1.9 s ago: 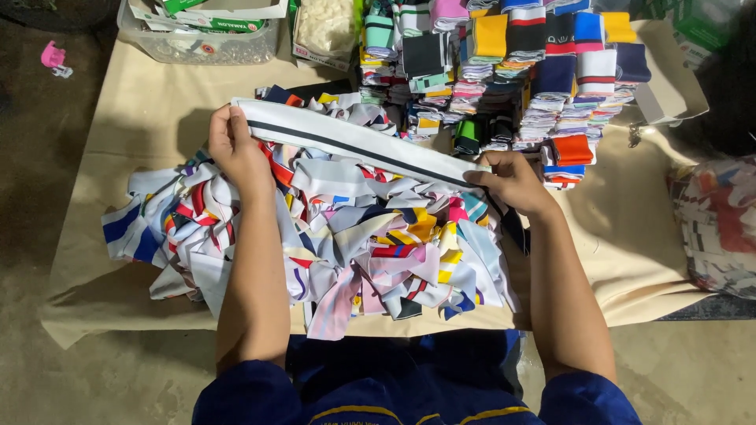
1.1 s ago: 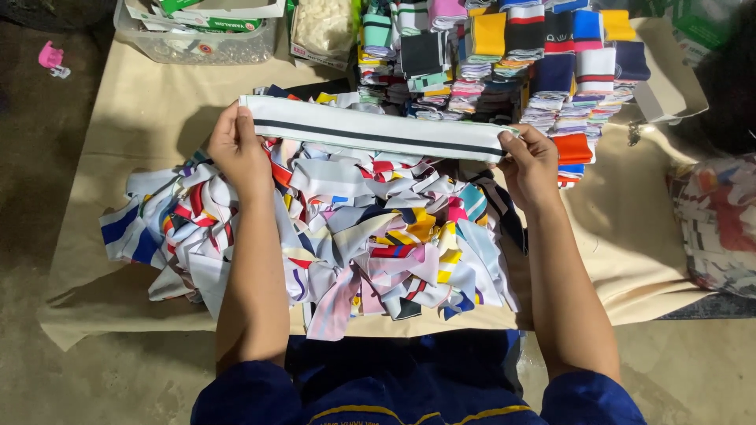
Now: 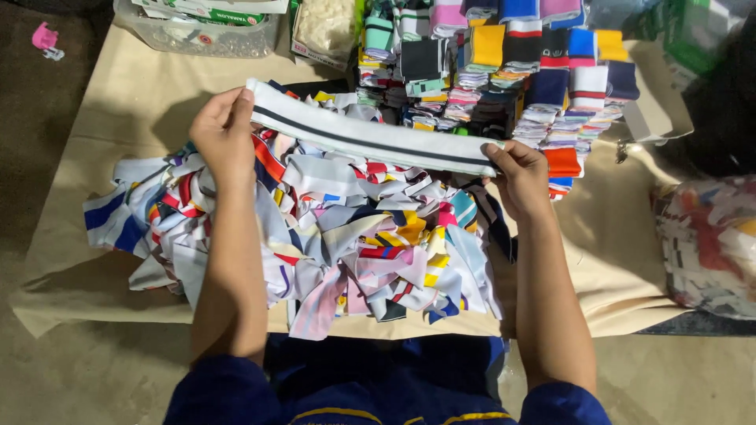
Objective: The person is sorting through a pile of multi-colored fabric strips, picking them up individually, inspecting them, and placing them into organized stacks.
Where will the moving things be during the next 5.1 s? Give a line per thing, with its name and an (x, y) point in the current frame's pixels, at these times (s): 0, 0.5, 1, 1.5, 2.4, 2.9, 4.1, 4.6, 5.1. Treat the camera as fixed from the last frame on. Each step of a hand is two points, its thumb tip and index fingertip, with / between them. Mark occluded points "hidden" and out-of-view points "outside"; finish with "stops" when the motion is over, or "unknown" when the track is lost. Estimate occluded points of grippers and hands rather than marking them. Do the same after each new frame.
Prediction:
white fabric strip with black stripe: (369, 138) (451, 165) (436, 175) (429, 175) (432, 177) (434, 179) (439, 184) (427, 179) (421, 174)
left hand: (248, 94)/(246, 88) (412, 111)/(415, 108) (398, 133)/(399, 131) (420, 156)/(423, 155) (430, 169)/(436, 165) (435, 176)/(439, 168) (431, 174)/(450, 172) (411, 161)/(434, 160) (393, 146)/(416, 144)
right hand: (487, 146)/(488, 152) (511, 147)/(513, 140) (489, 167)/(480, 153) (445, 178)/(440, 163) (435, 177)/(437, 172) (435, 177)/(439, 171) (435, 184)/(438, 167) (435, 181)/(436, 171) (434, 183)/(434, 181)

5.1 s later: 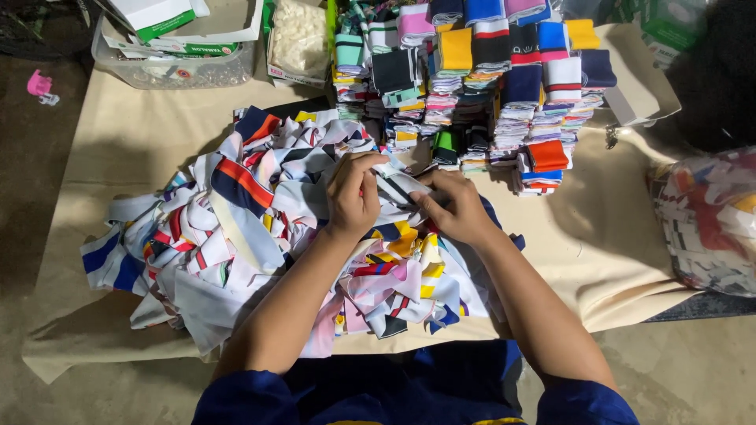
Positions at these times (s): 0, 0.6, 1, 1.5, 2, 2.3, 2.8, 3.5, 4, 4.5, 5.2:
white fabric strip with black stripe: (399, 187) (412, 180) (399, 165) (387, 162) (399, 168) (399, 173) (412, 185) (416, 181) (415, 184) (426, 181) (421, 185)
left hand: (365, 164)/(389, 159) (378, 180)/(406, 177) (352, 160)/(371, 154) (330, 142)/(340, 130) (357, 155)/(362, 150) (362, 162)/(368, 161) (389, 181)/(397, 189) (389, 175)/(404, 178) (384, 175)/(395, 174) (396, 172)/(406, 173) (393, 181)/(406, 176)
right hand: (415, 193)/(415, 191) (432, 183)/(428, 179) (439, 177)/(433, 173) (433, 176)/(435, 175) (438, 193)/(435, 182) (439, 186)/(437, 151) (433, 203)/(425, 167) (444, 189)/(450, 186) (446, 204)/(436, 184) (468, 195)/(450, 176) (457, 188)/(450, 181)

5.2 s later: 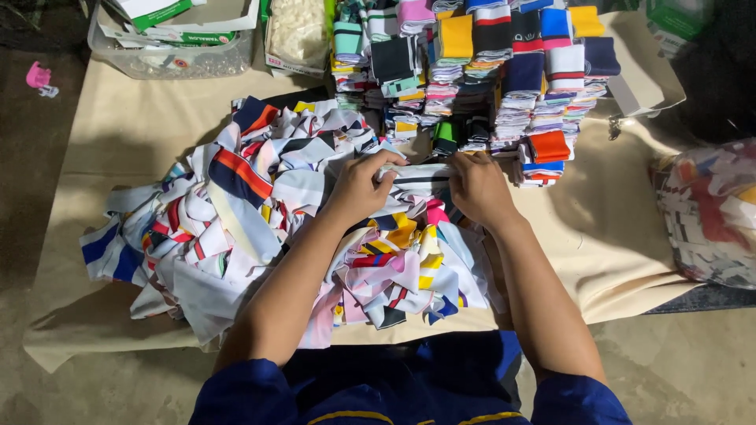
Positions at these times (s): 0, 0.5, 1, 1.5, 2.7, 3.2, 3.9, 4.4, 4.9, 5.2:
white fabric strip with black stripe: (421, 176) (424, 176) (425, 176) (422, 174) (405, 184) (408, 180) (410, 182) (414, 180) stops
left hand: (392, 172)/(404, 167) (391, 174)/(405, 170) (391, 175)/(404, 170) (382, 172)/(387, 159) (401, 181)/(405, 174) (397, 183)/(403, 168) (409, 188)/(415, 182) (410, 186)/(413, 184) stops
right hand: (457, 180)/(450, 172) (460, 171)/(454, 171) (462, 176)/(456, 171) (471, 172)/(468, 166) (408, 193)/(404, 177) (422, 187)/(415, 175) stops

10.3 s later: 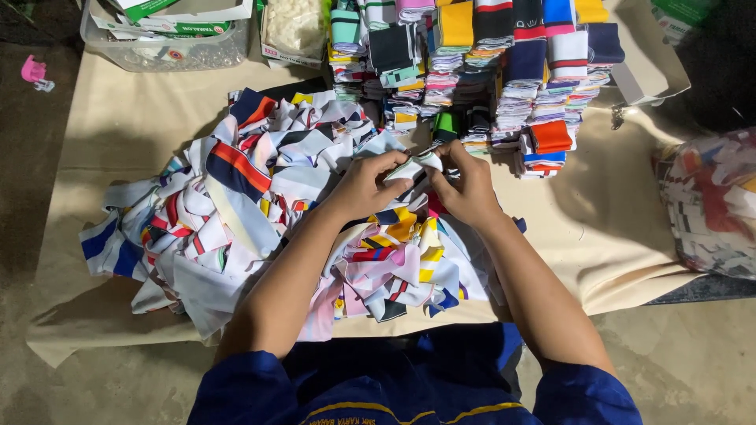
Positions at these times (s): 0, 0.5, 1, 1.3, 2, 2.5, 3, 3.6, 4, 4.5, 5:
left hand: (413, 181)/(410, 162) (405, 175)/(409, 169) (403, 171)/(407, 167) (401, 170)/(407, 166) (397, 170)/(407, 163) (394, 169)/(408, 165) (390, 162)/(401, 176) (406, 164)/(402, 181) (409, 172)/(409, 177) (400, 179)/(416, 148) (409, 174)/(403, 177)
right hand: (432, 171)/(435, 160) (422, 176)/(421, 163) (420, 178)/(417, 166) (421, 179)/(415, 165) (422, 179)/(416, 166) (426, 177)/(419, 162) (424, 180)/(414, 162) (420, 177)/(411, 162) (421, 175)/(412, 164) (429, 165)/(423, 159) (421, 172)/(415, 174)

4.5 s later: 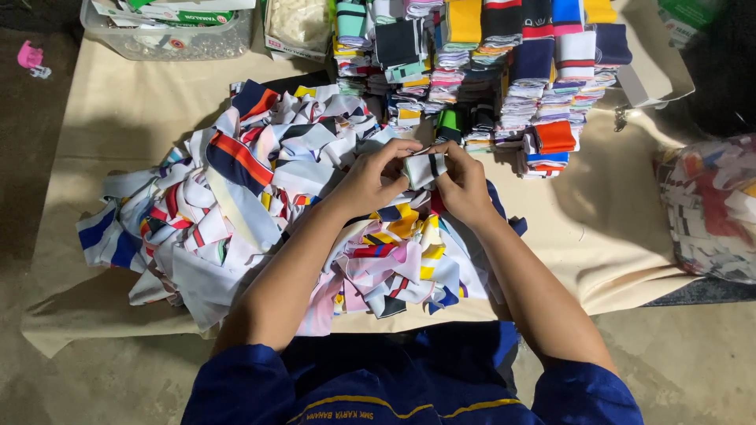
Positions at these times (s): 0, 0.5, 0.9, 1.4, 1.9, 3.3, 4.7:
left hand: (404, 174)/(421, 144) (413, 170)/(406, 173) (405, 167)/(411, 163) (407, 167)/(411, 163) (400, 164)/(407, 161) (402, 165)/(404, 171) (400, 151)/(405, 152)
right hand: (433, 162)/(427, 155) (425, 168)/(418, 170) (418, 174)/(416, 170) (415, 178)/(412, 169) (417, 174)/(414, 162) (419, 169)/(416, 161) (411, 171)/(408, 168)

